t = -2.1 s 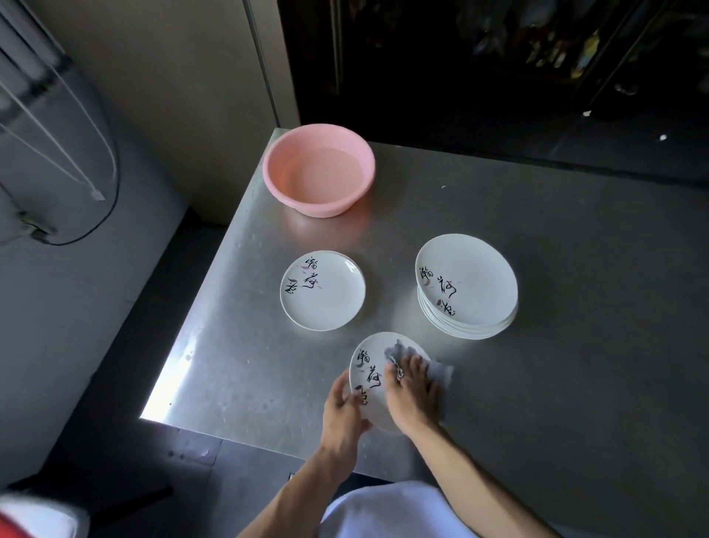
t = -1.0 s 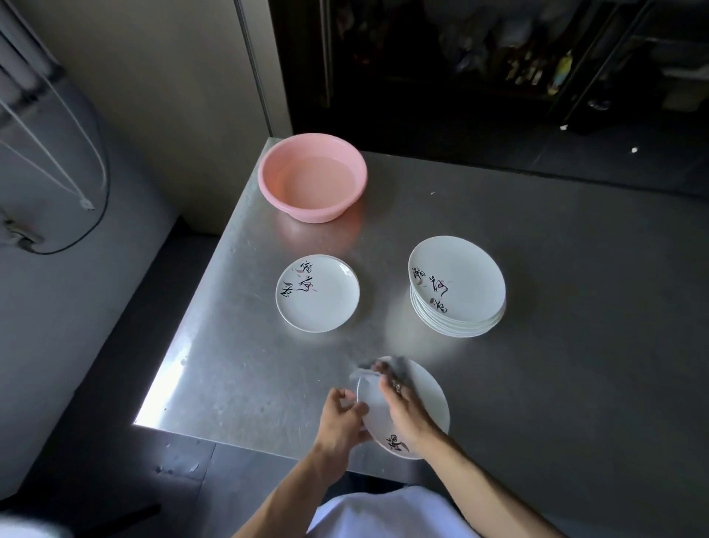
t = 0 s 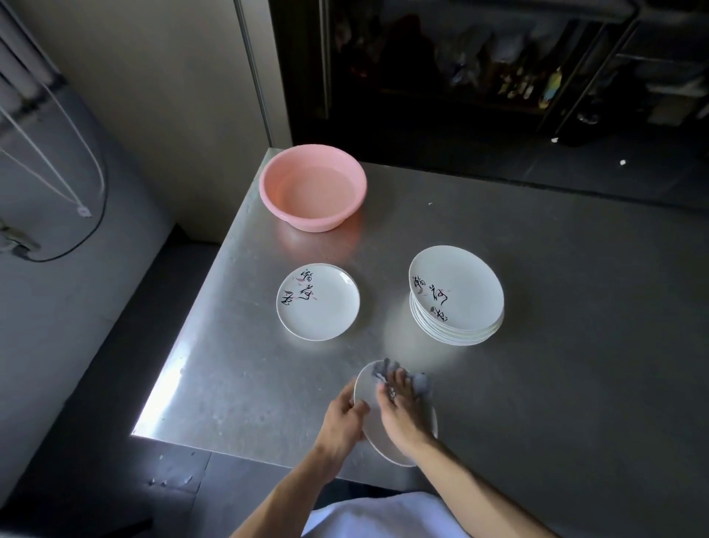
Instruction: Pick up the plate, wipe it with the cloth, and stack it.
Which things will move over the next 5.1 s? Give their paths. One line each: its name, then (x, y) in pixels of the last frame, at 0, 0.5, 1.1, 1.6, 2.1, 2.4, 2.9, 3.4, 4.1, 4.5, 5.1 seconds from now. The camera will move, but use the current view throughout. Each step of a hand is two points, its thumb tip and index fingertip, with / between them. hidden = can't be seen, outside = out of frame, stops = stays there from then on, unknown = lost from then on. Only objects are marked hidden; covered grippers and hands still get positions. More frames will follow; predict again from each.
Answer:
white plate with black calligraphy: (395, 413) (387, 402) (384, 389) (396, 408) (382, 386) (391, 401) (412, 398) (387, 391) (388, 402) stops
gray cloth: (401, 378) (369, 359) (395, 369) (410, 375) (396, 365) (398, 380) (391, 369) (435, 351) (395, 391) (382, 390) (402, 354)
left hand: (367, 407)/(376, 384) (361, 393)/(353, 398) (361, 400)/(367, 372) (374, 413)/(370, 382) (357, 401)/(358, 388) (359, 402)/(354, 395) (383, 377)/(394, 354) (345, 379)/(360, 383) (356, 390)/(366, 391) (352, 387)/(364, 383) (365, 382)/(373, 375)
right hand: (384, 381)/(391, 365) (364, 369)/(359, 352) (382, 378)/(385, 363) (382, 378)/(392, 364) (380, 376)/(389, 369) (383, 389)/(388, 372) (391, 385)/(387, 352) (425, 352)/(417, 368) (384, 416)/(384, 381) (369, 415)/(368, 379) (391, 359)/(392, 338)

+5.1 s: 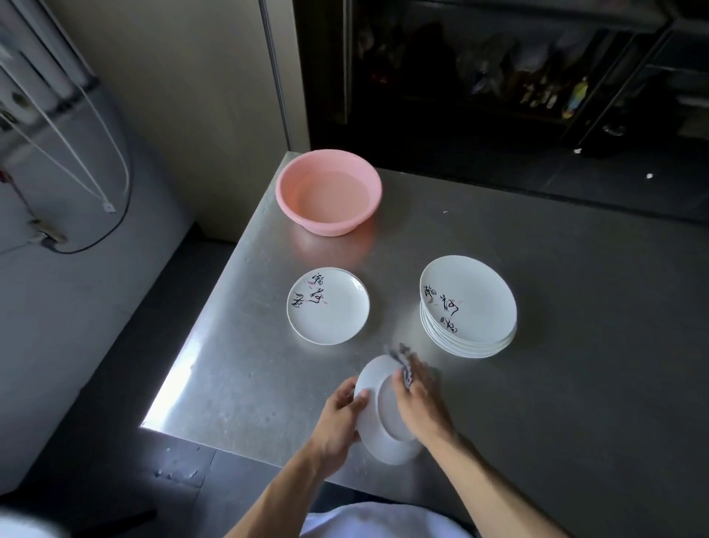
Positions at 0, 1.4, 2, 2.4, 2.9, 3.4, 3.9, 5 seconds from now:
white plate with black calligraphy: (392, 409) (385, 399) (388, 408) (382, 409) (386, 394) (384, 415) stops
gray cloth: (410, 364) (395, 357) (385, 366) (376, 369) (410, 362) (388, 376) (371, 374) (381, 371)
left hand: (371, 390)/(379, 383) (365, 392)/(372, 380) (375, 402)/(376, 397) (366, 395)/(376, 392) (370, 408)/(367, 396) (374, 399)/(377, 389) stops
right hand: (398, 368)/(400, 347) (388, 364)/(382, 347) (375, 387)/(374, 360) (369, 388)/(367, 362) (399, 367)/(402, 351) (377, 387)/(380, 359) (367, 394)/(364, 361) (370, 396)/(372, 363)

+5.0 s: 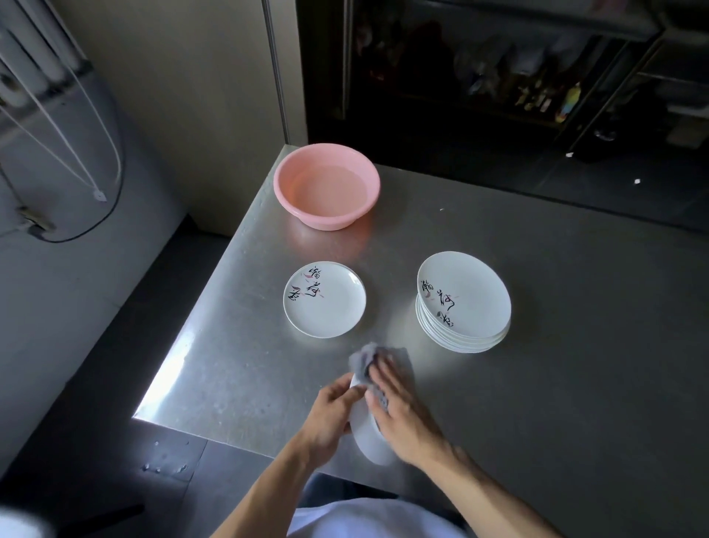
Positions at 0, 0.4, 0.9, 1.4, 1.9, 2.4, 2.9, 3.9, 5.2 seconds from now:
white plate with black calligraphy: (381, 410) (372, 397) (387, 387) (392, 402) (351, 353) (445, 286) (464, 288) (469, 295) (469, 295)
white plate with black calligraphy: (325, 298) (325, 298) (325, 298) (325, 298) (325, 298) (325, 298) (325, 298) (325, 298) (396, 389)
gray cloth: (378, 364) (392, 384) (436, 366) (407, 376) (414, 393) (412, 401) (425, 405) (368, 313) (393, 385)
left hand: (368, 386)/(378, 384) (348, 376)/(362, 373) (342, 363)/(352, 364) (349, 380)/(367, 387) (305, 337)/(327, 339) (399, 263)/(420, 270) (421, 254)/(422, 279) (289, 307)/(294, 310) (351, 373)/(370, 361)
right hand: (367, 387)/(369, 356) (381, 402)/(384, 370) (421, 359)/(411, 373) (383, 379)/(387, 359) (418, 405)/(408, 388) (417, 398)/(399, 397) (435, 391)/(427, 406) (376, 293)/(372, 296) (368, 405)/(363, 377)

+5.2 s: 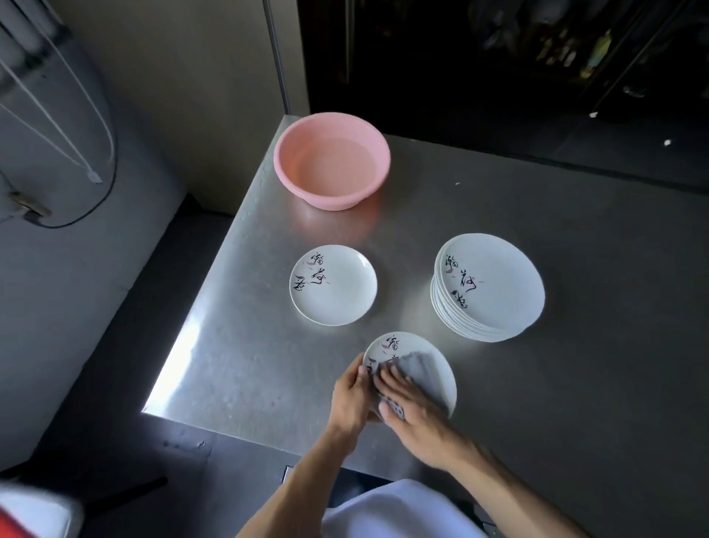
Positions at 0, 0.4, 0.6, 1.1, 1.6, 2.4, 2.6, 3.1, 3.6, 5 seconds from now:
white plate with black calligraphy: (410, 379) (416, 396) (413, 395) (421, 402) (421, 401) (411, 395) (412, 410) (406, 397) (407, 403) (397, 392)
gray cloth: (408, 377) (437, 383) (409, 401) (386, 374) (443, 381) (444, 376) (382, 378) (412, 374) (423, 374) (406, 366)
left hand: (363, 365)/(383, 352) (373, 380)/(391, 368) (367, 386)/(386, 374) (389, 391)/(398, 377) (385, 399)/(397, 383) (388, 415)/(393, 392) (383, 398)/(381, 401) (376, 410)/(389, 386) (381, 409)/(390, 379) (369, 402)/(364, 383)
right hand: (381, 399)/(376, 369) (397, 383)/(402, 357) (386, 424)/(380, 393) (383, 386)/(375, 361) (411, 381)/(413, 360) (416, 374)/(417, 361) (388, 389)/(370, 375) (399, 374)/(400, 360) (399, 376)/(399, 361) (393, 374)/(393, 357)

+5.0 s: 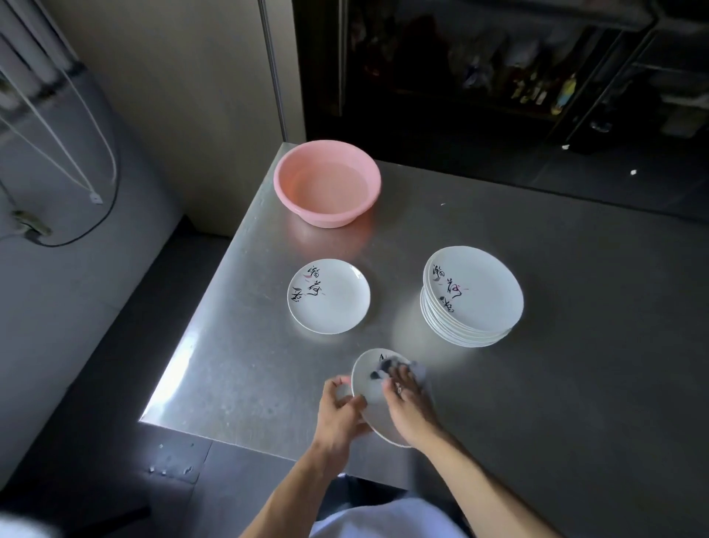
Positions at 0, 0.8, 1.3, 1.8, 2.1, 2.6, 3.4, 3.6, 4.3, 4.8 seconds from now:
white plate with black calligraphy: (391, 397) (401, 382) (399, 393) (395, 390) (395, 392) (400, 398) (395, 404) (395, 405) (392, 406) (389, 408)
gray cloth: (399, 372) (455, 364) (398, 373) (401, 368) (418, 368) (407, 351) (408, 361) (375, 372) (381, 365) (370, 367)
left hand: (364, 405)/(360, 387) (359, 369)/(373, 377) (367, 382)/(372, 385) (362, 376)/(375, 374) (371, 378)/(374, 358) (379, 383)/(387, 369) (374, 395)/(383, 375) (378, 397)/(384, 386) stops
right hand: (387, 379)/(387, 364) (433, 361)/(429, 356) (374, 388)/(376, 360) (380, 385)/(387, 354) (416, 377)/(417, 362) (398, 362)/(398, 337) (393, 371)/(394, 345) (377, 403)/(368, 372) (380, 392)/(374, 362) (371, 390)/(356, 366)

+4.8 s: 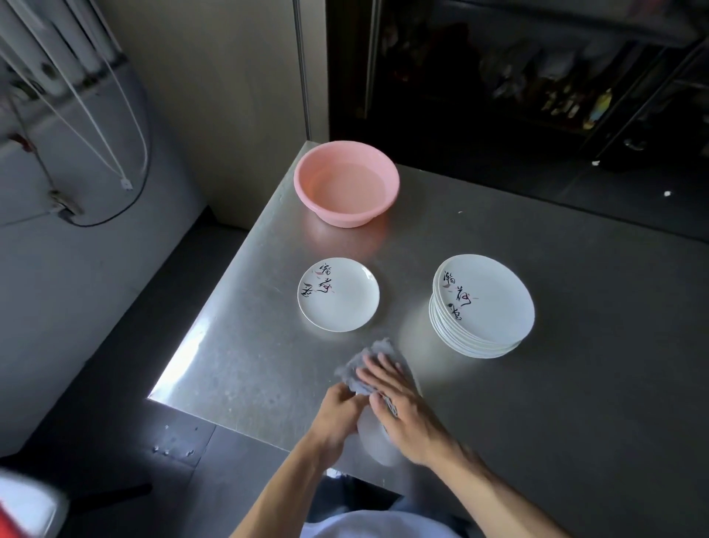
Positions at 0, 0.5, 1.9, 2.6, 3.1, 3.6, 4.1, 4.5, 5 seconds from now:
white plate with black calligraphy: (388, 409) (388, 399) (387, 408) (397, 395) (371, 372) (350, 322) (437, 250) (491, 286) (487, 295)
gray cloth: (372, 367) (407, 360) (399, 390) (461, 375) (383, 392) (383, 352) (411, 390) (419, 373) (417, 372)
left hand: (377, 393)/(385, 389) (379, 399)/(382, 389) (362, 395)/(377, 378) (352, 375)/(372, 384) (328, 357)/(349, 381) (308, 305)/(329, 324) (394, 232)/(408, 231) (453, 250)/(463, 255) (447, 263)/(445, 273)
right hand: (372, 390)/(359, 365) (401, 372)/(403, 349) (389, 416)/(388, 396) (455, 368)/(440, 373) (368, 418)/(355, 393) (381, 385)/(377, 356) (421, 375)/(406, 367) (431, 357)/(426, 373) (428, 351)/(428, 371)

